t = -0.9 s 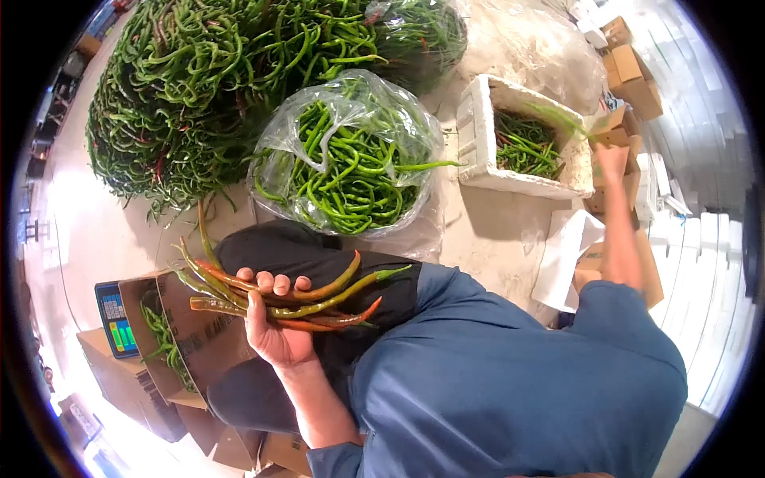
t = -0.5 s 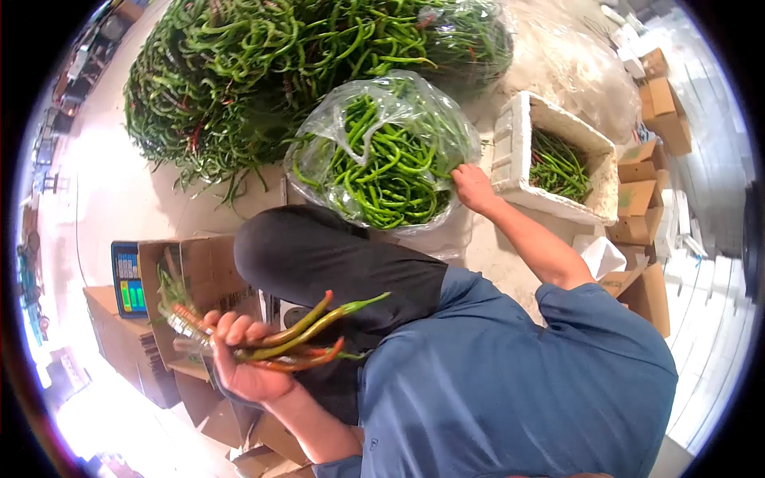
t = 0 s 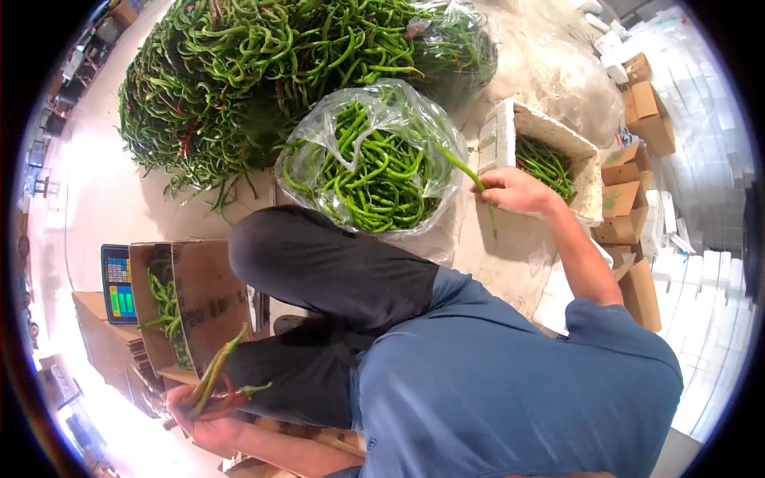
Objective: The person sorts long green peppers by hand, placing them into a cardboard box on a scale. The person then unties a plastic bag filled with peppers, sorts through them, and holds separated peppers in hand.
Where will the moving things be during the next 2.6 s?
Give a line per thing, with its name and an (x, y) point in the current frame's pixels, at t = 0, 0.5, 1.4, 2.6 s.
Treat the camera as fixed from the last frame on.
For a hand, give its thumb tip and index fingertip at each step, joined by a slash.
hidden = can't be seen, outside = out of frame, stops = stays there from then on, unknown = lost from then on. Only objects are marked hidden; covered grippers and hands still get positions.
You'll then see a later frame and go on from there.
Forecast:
bunch of reddish-green peppers: (213, 388) (237, 391) (251, 378) (205, 447)
long green pepper: (469, 173) (222, 430) (178, 463) hidden
left hand: (174, 404)/(166, 388) (198, 397)/(188, 383) (220, 375)/(211, 359) (196, 465)/(186, 456)
right hand: (485, 198)/(476, 195) (423, 213)/(403, 210) (396, 237)/(382, 216) (431, 189)/(431, 184)

